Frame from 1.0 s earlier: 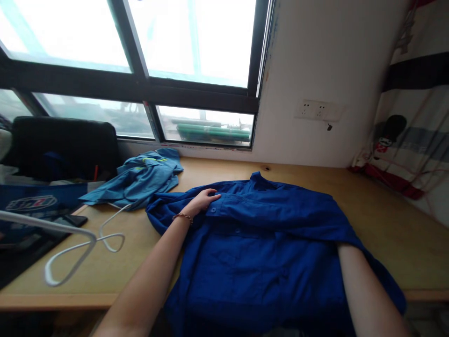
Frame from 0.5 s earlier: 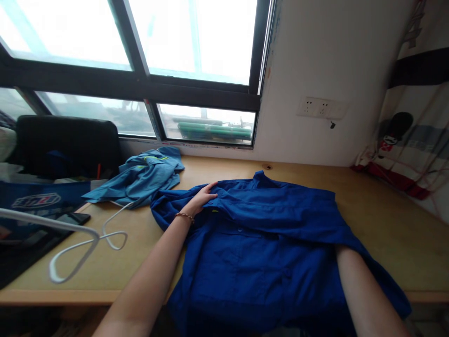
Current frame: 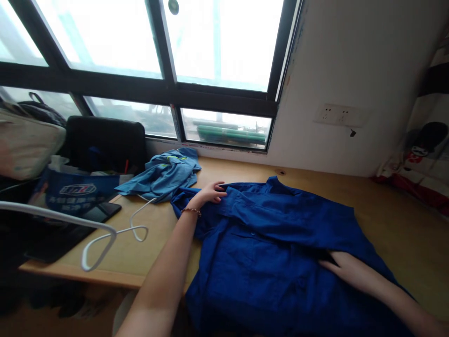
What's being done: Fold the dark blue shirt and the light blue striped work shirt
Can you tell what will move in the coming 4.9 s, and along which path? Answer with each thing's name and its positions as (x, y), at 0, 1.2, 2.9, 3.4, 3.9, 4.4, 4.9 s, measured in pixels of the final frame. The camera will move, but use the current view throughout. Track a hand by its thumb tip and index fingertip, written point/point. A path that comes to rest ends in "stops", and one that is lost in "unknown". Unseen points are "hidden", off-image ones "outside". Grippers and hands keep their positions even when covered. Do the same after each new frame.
dark blue shirt: (281, 257) (270, 267) (290, 265) (288, 256) (278, 245) (264, 240) (266, 237)
left hand: (225, 197)/(224, 183) (236, 194)/(241, 178) (226, 231)/(229, 227) (252, 198)/(247, 189) (222, 183)/(220, 183) (269, 180)/(268, 175) (255, 172)/(254, 169)

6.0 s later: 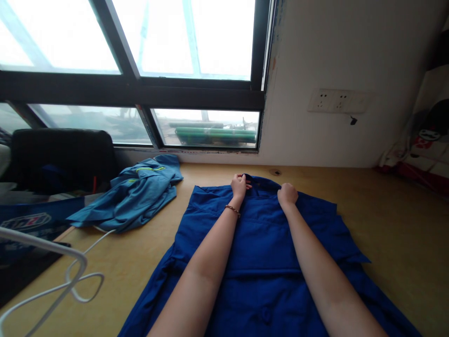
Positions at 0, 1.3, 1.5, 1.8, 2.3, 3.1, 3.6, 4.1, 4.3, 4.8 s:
left hand: (245, 176)/(244, 175) (247, 176)/(249, 177) (248, 178)/(251, 176) (249, 183)/(254, 184) (255, 189)/(251, 192) unknown
right hand: (282, 189)/(280, 189) (277, 184)/(275, 187) (278, 178)/(278, 182) (284, 172)/(282, 171) (265, 193)/(260, 190) (276, 181)/(278, 181) (283, 184)/(282, 183) unknown

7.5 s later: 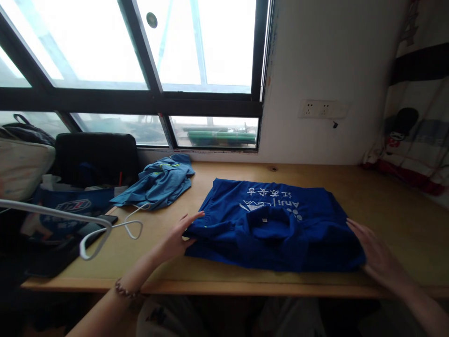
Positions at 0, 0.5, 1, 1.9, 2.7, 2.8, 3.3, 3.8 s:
dark blue shirt: (274, 227) (275, 226) (282, 229) (282, 247) (300, 238) (320, 234) (331, 222) (343, 208)
left hand: (196, 236)/(204, 216) (200, 243)/(210, 243) (199, 227)/(211, 224) (227, 196)/(229, 190) (229, 198)/(229, 191) (229, 200)/(229, 193) (230, 202)/(230, 197) (190, 195)/(185, 192)

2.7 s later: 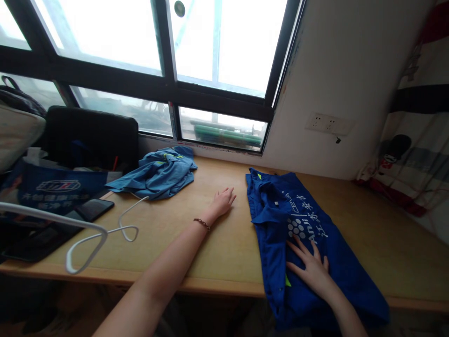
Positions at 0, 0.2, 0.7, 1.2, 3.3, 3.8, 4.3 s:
dark blue shirt: (305, 242) (322, 240) (335, 231) (354, 219) stops
light blue striped work shirt: (159, 174) (159, 174) (159, 174) (159, 174) (242, 202) (242, 213) (246, 211)
left hand: (235, 196)/(235, 189) (235, 198)/(235, 191) (235, 200)/(236, 195) (195, 189)/(190, 184) unknown
right hand: (289, 261)/(288, 241) (303, 252)/(303, 236) unknown

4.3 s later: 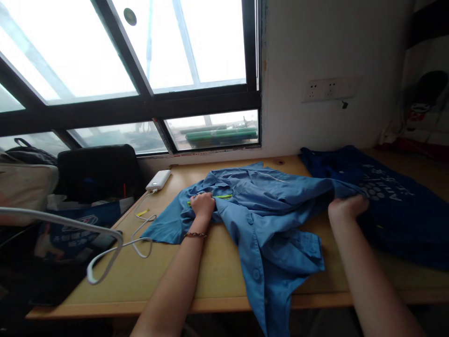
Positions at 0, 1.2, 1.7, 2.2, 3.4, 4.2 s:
light blue striped work shirt: (254, 211) (254, 216) (246, 230) (255, 237) (271, 235) (270, 236)
left hand: (210, 197)/(213, 200) (232, 204)/(233, 197) (235, 206)/(235, 202) (237, 209)/(237, 203) (253, 209)/(246, 213) (250, 202)/(247, 199)

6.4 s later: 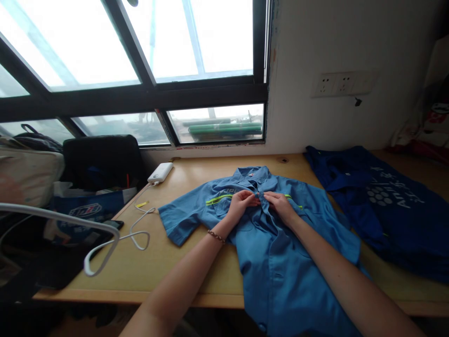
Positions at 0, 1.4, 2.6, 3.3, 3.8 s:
left hand: (256, 196)/(255, 196) (254, 198)/(246, 194) (254, 193)/(249, 189) (257, 192)/(256, 182) (257, 213)/(259, 209)
right hand: (264, 196)/(258, 194) (262, 200)/(256, 193) (260, 202)/(259, 199) (262, 219)/(261, 217) unknown

